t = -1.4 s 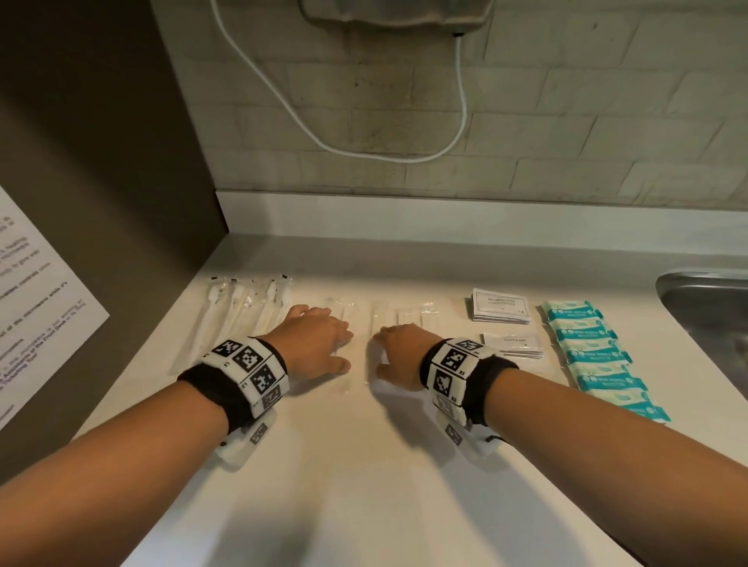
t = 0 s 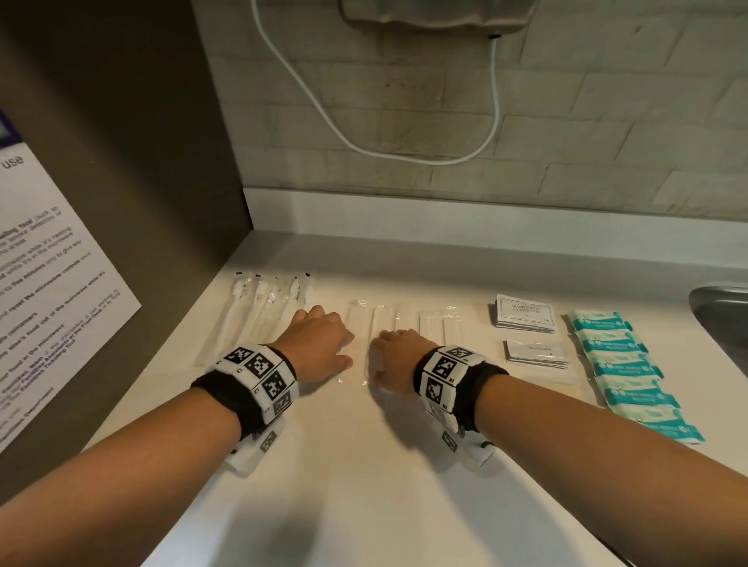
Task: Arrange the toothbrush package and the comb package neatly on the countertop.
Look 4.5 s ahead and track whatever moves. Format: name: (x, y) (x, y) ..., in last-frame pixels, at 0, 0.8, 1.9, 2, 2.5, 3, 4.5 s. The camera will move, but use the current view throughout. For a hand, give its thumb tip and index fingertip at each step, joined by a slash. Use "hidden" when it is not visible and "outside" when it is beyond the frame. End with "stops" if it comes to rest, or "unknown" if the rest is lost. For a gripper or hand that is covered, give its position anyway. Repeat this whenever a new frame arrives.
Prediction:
clear-wrapped toothbrush: (296, 310) (296, 310) (302, 316) (303, 315) (310, 314) (314, 306) (314, 306)
clear-wrapped toothbrush: (282, 313) (282, 313) (275, 323) (276, 323) (278, 323) (281, 319) (295, 306)
clear-wrapped toothbrush: (263, 318) (263, 318) (263, 318) (263, 318) (263, 318) (259, 317) (272, 302)
clear-wrapped white comb: (351, 339) (346, 319) stops
clear-wrapped white comb: (376, 338) (378, 323) (360, 320) stops
left hand: (355, 356)/(351, 342) (344, 336)/(347, 313) (286, 366)/(295, 334) (287, 363)/(296, 331) (287, 363)/(295, 330) (260, 348)/(270, 325) (227, 319)/(234, 307)
right hand: (373, 373)/(375, 350) (361, 364)/(366, 341) (293, 367)/(311, 339) (294, 368)/(313, 339) (297, 368)/(314, 336) (277, 365)/(297, 351) (237, 353)/(253, 329)

